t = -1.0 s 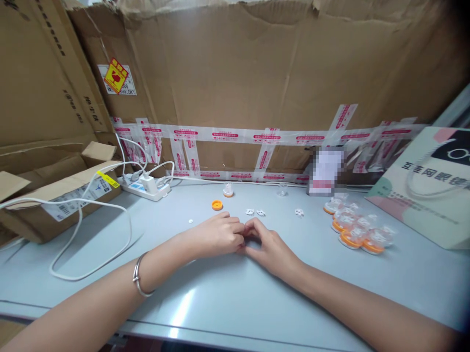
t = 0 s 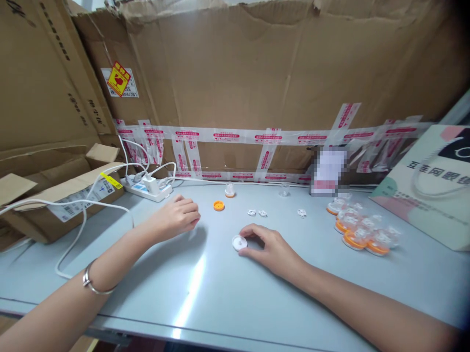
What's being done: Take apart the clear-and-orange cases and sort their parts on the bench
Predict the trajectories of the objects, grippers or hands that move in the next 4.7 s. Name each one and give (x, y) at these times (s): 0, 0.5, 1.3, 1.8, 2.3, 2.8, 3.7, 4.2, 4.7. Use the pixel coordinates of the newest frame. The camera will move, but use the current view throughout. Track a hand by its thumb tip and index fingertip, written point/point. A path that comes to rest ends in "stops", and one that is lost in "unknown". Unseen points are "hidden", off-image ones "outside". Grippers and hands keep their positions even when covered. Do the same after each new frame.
left hand: (198, 217)/(198, 221) (189, 220)/(182, 225) (237, 242)/(240, 242) (240, 242)/(238, 245) (237, 242)/(234, 245) (237, 244)/(233, 246) (239, 239)/(239, 241) (190, 203)/(192, 204) (189, 202)/(193, 204)

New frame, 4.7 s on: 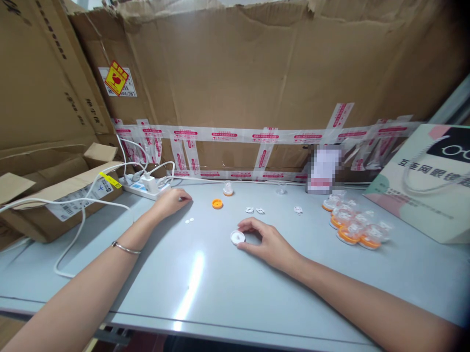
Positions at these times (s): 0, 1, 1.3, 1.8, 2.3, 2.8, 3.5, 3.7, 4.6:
white round disc with centre hole: (237, 237) (237, 235) (252, 210) (258, 231) stops
small white ring: hidden hidden (237, 237) (238, 240) (230, 232) stops
left hand: (189, 200)/(192, 202) (217, 213)/(225, 206) (224, 222)/(234, 217) (236, 241)/(240, 240) (228, 232)/(228, 233) stops
right hand: (241, 246)/(239, 229) (241, 243)/(239, 225) (255, 217)/(255, 204) (262, 237)/(253, 220) (260, 223)/(257, 213) (258, 221)/(246, 211) (286, 204)/(277, 202) (297, 209)/(292, 208) (256, 239)/(249, 228)

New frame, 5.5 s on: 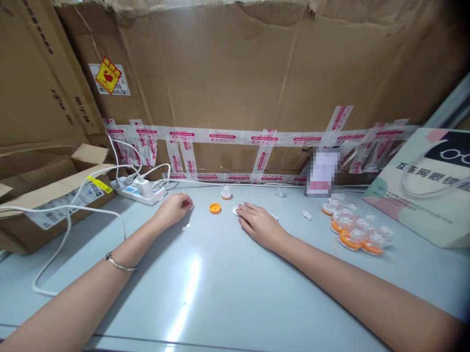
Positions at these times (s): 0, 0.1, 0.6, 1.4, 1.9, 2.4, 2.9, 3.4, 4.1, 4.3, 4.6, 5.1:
white round disc with centre hole: (236, 210) (235, 210) (236, 210) (238, 211) (238, 211) (238, 211) (238, 211) (238, 211) (238, 211) (238, 211) (240, 210) (242, 195)
bunch of clear-and-orange cases: (356, 228) (356, 228) (356, 228) (367, 230) (375, 236) (401, 245) (398, 239) (396, 233) stops
orange-and-white case base: (226, 196) (226, 196) (226, 196) (226, 196) (226, 196) (226, 196) (226, 196) (227, 196) (261, 236) (259, 247) stops
clear plastic case cup: (226, 190) (226, 190) (226, 190) (226, 190) (226, 190) (226, 190) (226, 190) (227, 190) (264, 229) (261, 241) stops
left hand: (189, 205)/(192, 207) (189, 206)/(191, 207) (213, 218)/(223, 212) (217, 223)/(225, 216) (212, 216)/(220, 209) (187, 208)/(186, 206) (192, 228)/(192, 226) (197, 229)/(197, 230) (207, 205)/(206, 205) (218, 209)/(219, 201) (240, 213)/(238, 206) (241, 193)/(237, 189)
right hand: (241, 219)/(234, 213) (242, 220)/(235, 214) (243, 224)/(235, 215) (325, 210)/(319, 210) (341, 208)/(337, 212) (354, 211)/(355, 216) (331, 201)/(331, 198) (228, 195)/(232, 183) (264, 245)/(255, 223) (262, 256)/(257, 236) (266, 257)/(263, 243) (266, 258)/(262, 240)

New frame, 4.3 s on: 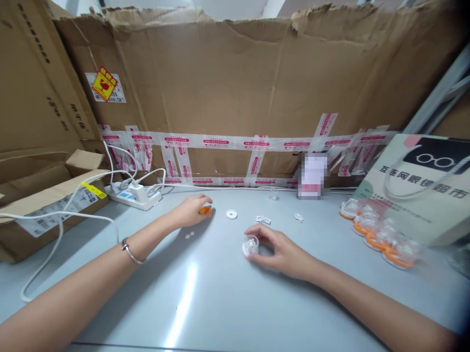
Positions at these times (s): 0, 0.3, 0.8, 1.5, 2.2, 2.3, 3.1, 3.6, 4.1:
white round disc with centre hole: (231, 214) (232, 213) (235, 199) stops
orange round lid: (205, 209) (205, 211) (206, 213) (206, 198) stops
left hand: (210, 213)/(212, 204) (232, 217)/(230, 209) (233, 197)/(230, 193) (208, 199)/(206, 201) (186, 213)/(185, 212) (184, 213)/(182, 214) (173, 214)/(174, 214) (191, 234)/(194, 231) (147, 182)/(149, 180)
right hand: (252, 258)/(247, 238) (255, 259)/(253, 245) (255, 260)/(251, 243) (254, 259)/(253, 244) (255, 256)/(252, 244) (255, 256)/(252, 244) stops

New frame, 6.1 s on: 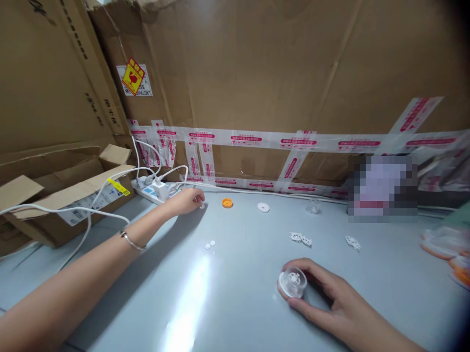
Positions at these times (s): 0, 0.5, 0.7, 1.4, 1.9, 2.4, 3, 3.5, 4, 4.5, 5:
orange-and-white case base: (290, 286) (289, 288) (290, 289) (286, 292) (283, 291) (280, 301) (268, 296) (275, 299) (276, 300) (276, 298) (273, 296)
clear plastic case cup: (295, 280) (295, 280) (295, 282) (285, 285) (282, 283) (280, 292) (278, 288) (304, 258) (337, 214) (338, 217) (339, 220)
white closed lens basket holder: (294, 279) (293, 279) (294, 281) (286, 286) (283, 283) (280, 291) (278, 290) stops
left hand: (201, 203)/(202, 203) (201, 214)/(200, 215) (193, 224)/(192, 226) (280, 302)/(309, 287) (296, 308)/(278, 277) (285, 319)/(276, 293) (281, 315)/(272, 293) (282, 319)/(277, 293) (281, 320)/(280, 294) stops
right hand: (294, 298)/(285, 280) (293, 298)/(285, 278) (294, 300)/(287, 280) (280, 306)/(275, 284) (281, 307)/(283, 293) (275, 319)/(283, 279) (273, 301)/(276, 287) (299, 267)/(297, 251) (333, 216)/(330, 206) (323, 231)/(320, 223) (280, 307)/(280, 301)

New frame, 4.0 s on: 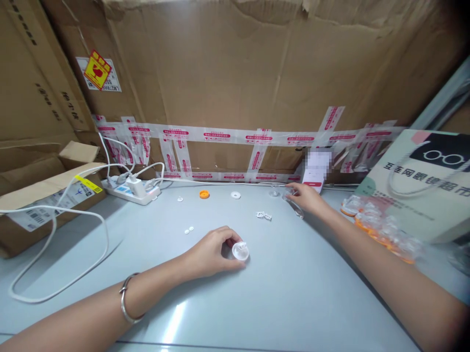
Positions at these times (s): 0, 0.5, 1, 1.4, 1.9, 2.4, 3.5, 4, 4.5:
white closed lens basket holder: (242, 247) (242, 247) (241, 246) (243, 244) (256, 218) (250, 223) (238, 216) stops
left hand: (244, 266)/(244, 250) (243, 264)/(245, 250) (245, 264)/(245, 250) (245, 262)/(242, 251) (242, 263)/(248, 246) (249, 239)/(251, 221) (238, 225)/(241, 216) (235, 227)/(238, 219) (234, 224)/(237, 215)
right hand: (286, 194)/(284, 188) (272, 200)/(272, 197) (242, 256)/(243, 254) (240, 250)/(243, 254) (250, 224)/(252, 229) (245, 227)/(247, 233) (290, 198)/(278, 186) unknown

